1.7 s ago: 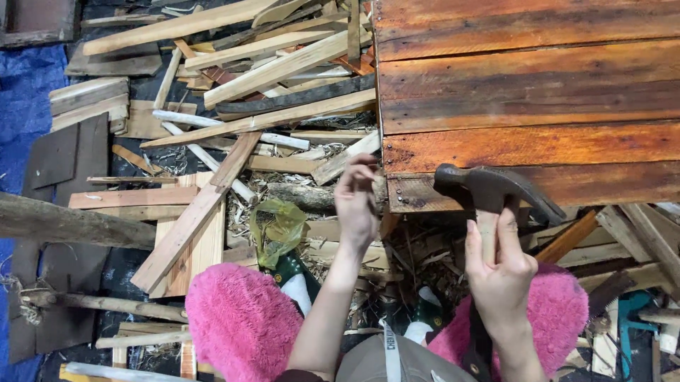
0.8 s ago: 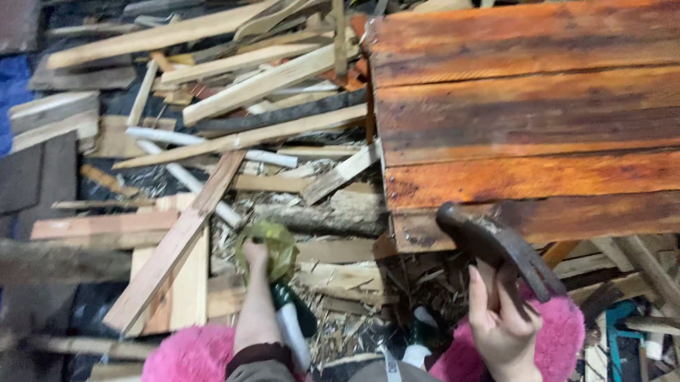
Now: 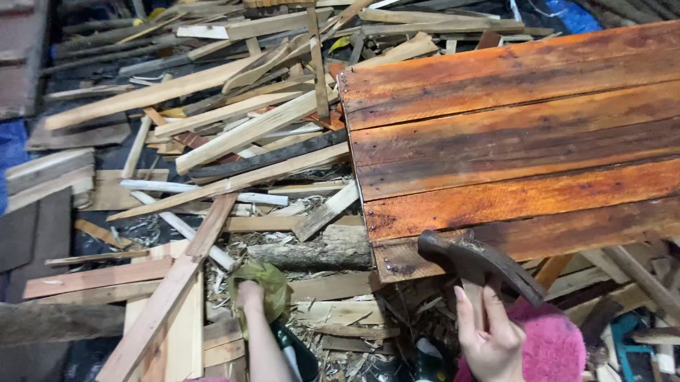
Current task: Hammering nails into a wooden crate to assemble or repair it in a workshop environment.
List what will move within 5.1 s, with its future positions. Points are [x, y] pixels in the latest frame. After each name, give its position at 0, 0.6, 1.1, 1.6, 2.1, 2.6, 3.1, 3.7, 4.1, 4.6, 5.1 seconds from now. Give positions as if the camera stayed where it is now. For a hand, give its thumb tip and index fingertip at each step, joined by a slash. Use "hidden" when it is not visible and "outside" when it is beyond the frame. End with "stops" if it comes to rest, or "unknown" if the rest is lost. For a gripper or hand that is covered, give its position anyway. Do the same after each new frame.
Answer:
claw hammer: [473, 286] [470, 267] [464, 266] [462, 268] [457, 271] [459, 269] [461, 265] [431, 266] [432, 267] [451, 261] [434, 267]
small metal nail: hidden hidden [356, 233] [361, 233] [364, 237] [369, 233] [371, 234] [370, 242] [371, 244] [378, 235] [379, 239]
left hand: [254, 277]/[255, 283] [332, 283]/[320, 278] [352, 244]/[354, 230] [361, 241]/[356, 228] [362, 243]/[358, 236] [365, 237]/[364, 226] [372, 243]/[368, 230] [372, 243]/[368, 235] [371, 247]/[367, 243] [375, 245]/[372, 236] [374, 249]/[370, 223]
right hand: [465, 297]/[486, 290] [458, 281]/[479, 263] [451, 280]/[467, 268] [450, 280]/[467, 268] [446, 283]/[459, 277] [447, 281]/[460, 274] [451, 285]/[464, 267] [439, 298]/[437, 264] [437, 297]/[422, 262] [446, 292]/[439, 259] [442, 297]/[424, 252]

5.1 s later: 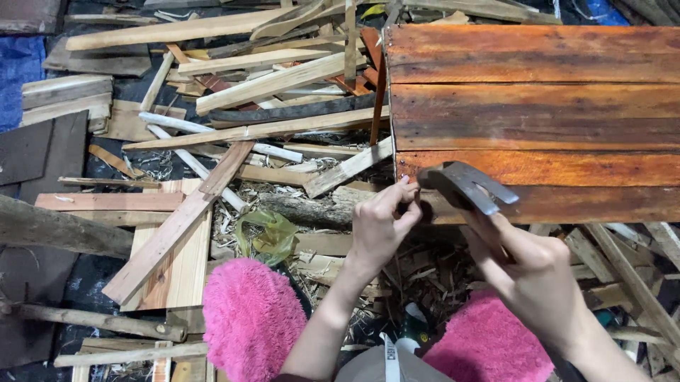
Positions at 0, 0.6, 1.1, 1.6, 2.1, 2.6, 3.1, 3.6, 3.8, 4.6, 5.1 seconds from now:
claw hammer: [476, 218] [474, 218] [474, 219] [469, 224] [468, 225] [467, 225] [470, 226] [465, 220] [476, 215] [458, 216] [465, 221]
small metal nail: [416, 195] [415, 194] [415, 190] [403, 177] [409, 182] [408, 181] [415, 183] [418, 185] [421, 188] [416, 194] [414, 189]
left hand: [410, 205]/[411, 179] [409, 202]/[410, 190] [416, 196]/[413, 187] [401, 185]/[397, 177] [408, 187]/[406, 183] [406, 185]/[403, 182] [416, 189]/[411, 186] [414, 194]/[411, 193] [417, 196]/[413, 194] [411, 201]/[409, 193] [411, 197]/[408, 190]
right hand: [478, 247]/[470, 203] [477, 248]/[468, 207] [477, 254]/[475, 220] [469, 255]/[474, 217] [462, 255]/[471, 218] [459, 255]/[471, 219] [462, 253]/[475, 220] [466, 259]/[464, 221] [466, 261]/[477, 212] [461, 256]/[462, 202] [461, 255]/[466, 207]

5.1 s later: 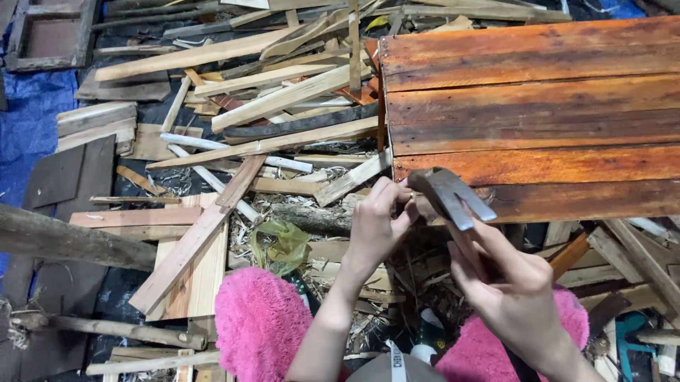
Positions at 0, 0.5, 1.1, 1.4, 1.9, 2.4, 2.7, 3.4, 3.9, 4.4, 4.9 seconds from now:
left hand: [409, 206]/[406, 199] [408, 207]/[402, 202] [408, 207]/[402, 202] [413, 204]/[407, 196] [411, 199]/[407, 198] [405, 200]/[407, 196] [410, 198]/[407, 202] [406, 203]/[407, 168] [410, 199]/[409, 173] [406, 200]/[405, 171] [416, 203]/[406, 197]
right hand: [457, 263]/[459, 215] [459, 260]/[457, 208] [461, 255]/[451, 205] [460, 259]/[455, 213] [461, 258]/[455, 211] [459, 256]/[458, 211] [460, 255]/[459, 213] [458, 251]/[452, 209] [467, 252]/[468, 213] [466, 252]/[464, 210] [465, 259]/[472, 220]

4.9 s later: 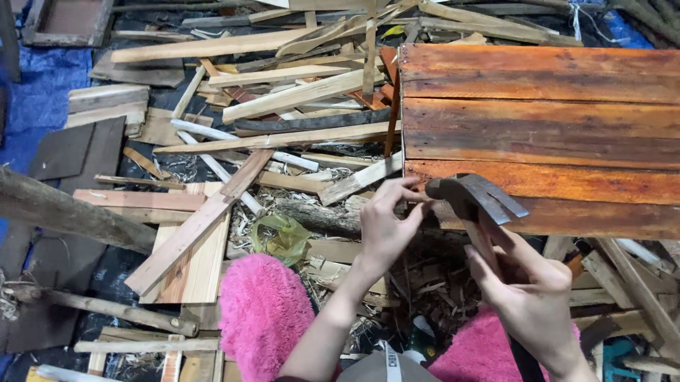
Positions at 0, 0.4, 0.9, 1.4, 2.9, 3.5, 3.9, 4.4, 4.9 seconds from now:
left hand: [428, 204]/[419, 199] [421, 204]/[414, 205] [416, 205]/[410, 206] [414, 206]/[412, 199] [419, 206]/[418, 198] [414, 208]/[420, 182] [421, 202]/[423, 179] [422, 211]/[405, 185] [421, 203]/[414, 203]
right hand: [474, 261]/[484, 223] [468, 255]/[474, 219] [467, 256]/[477, 213] [469, 257]/[468, 216] [475, 253]/[471, 221] [473, 248]/[465, 209] [476, 251]/[472, 210] [484, 258]/[490, 214] [473, 256]/[483, 219]

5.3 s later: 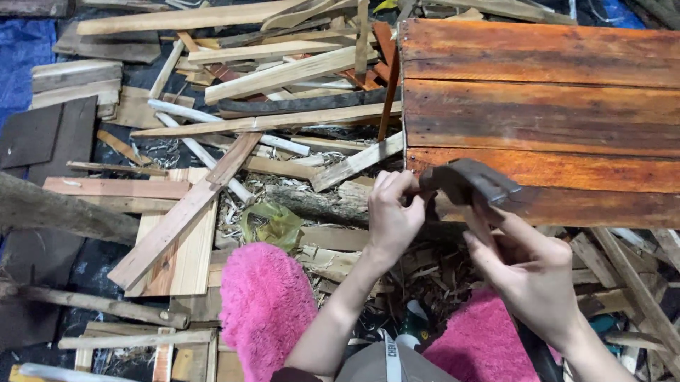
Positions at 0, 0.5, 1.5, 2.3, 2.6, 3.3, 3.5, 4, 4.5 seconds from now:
claw hammer: [473, 212] [487, 213] [475, 210] [484, 209] [485, 214] [478, 207] [490, 208] [492, 203] [478, 203]
right hand: [476, 248]/[481, 206] [483, 247]/[489, 208] [480, 245]/[478, 203] [479, 242]/[486, 197] [481, 247]/[486, 208] [477, 239]/[470, 203] [482, 239]/[485, 202] [487, 239]/[491, 201] [478, 235]/[473, 203]

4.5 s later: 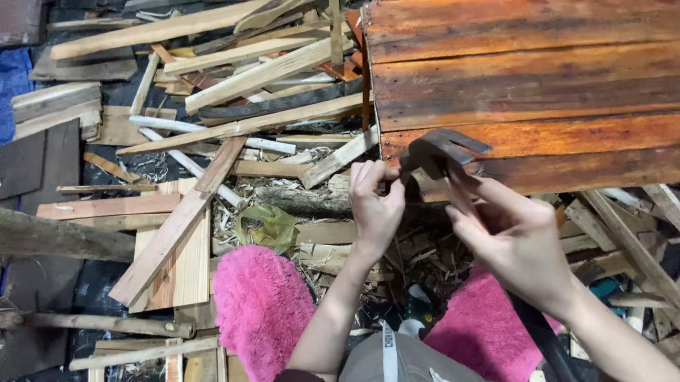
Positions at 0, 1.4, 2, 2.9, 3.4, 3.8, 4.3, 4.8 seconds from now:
claw hammer: [452, 187] [447, 199] [452, 196] [465, 198] [480, 197] [488, 181] [472, 196] [457, 198]
left hand: [399, 176]/[395, 179] [399, 179]/[395, 181] [400, 177]/[397, 179] [410, 227]/[378, 176] [383, 225]/[385, 189] [381, 225]/[382, 188] [380, 224]/[384, 187] [382, 225]/[388, 187]
right hand: [455, 219]/[447, 188] [455, 227]/[448, 192] [459, 225]/[456, 179] [471, 232]/[475, 187] [478, 235]/[492, 182] [489, 216]/[497, 167] [473, 228]/[477, 182] [463, 231]/[466, 186]

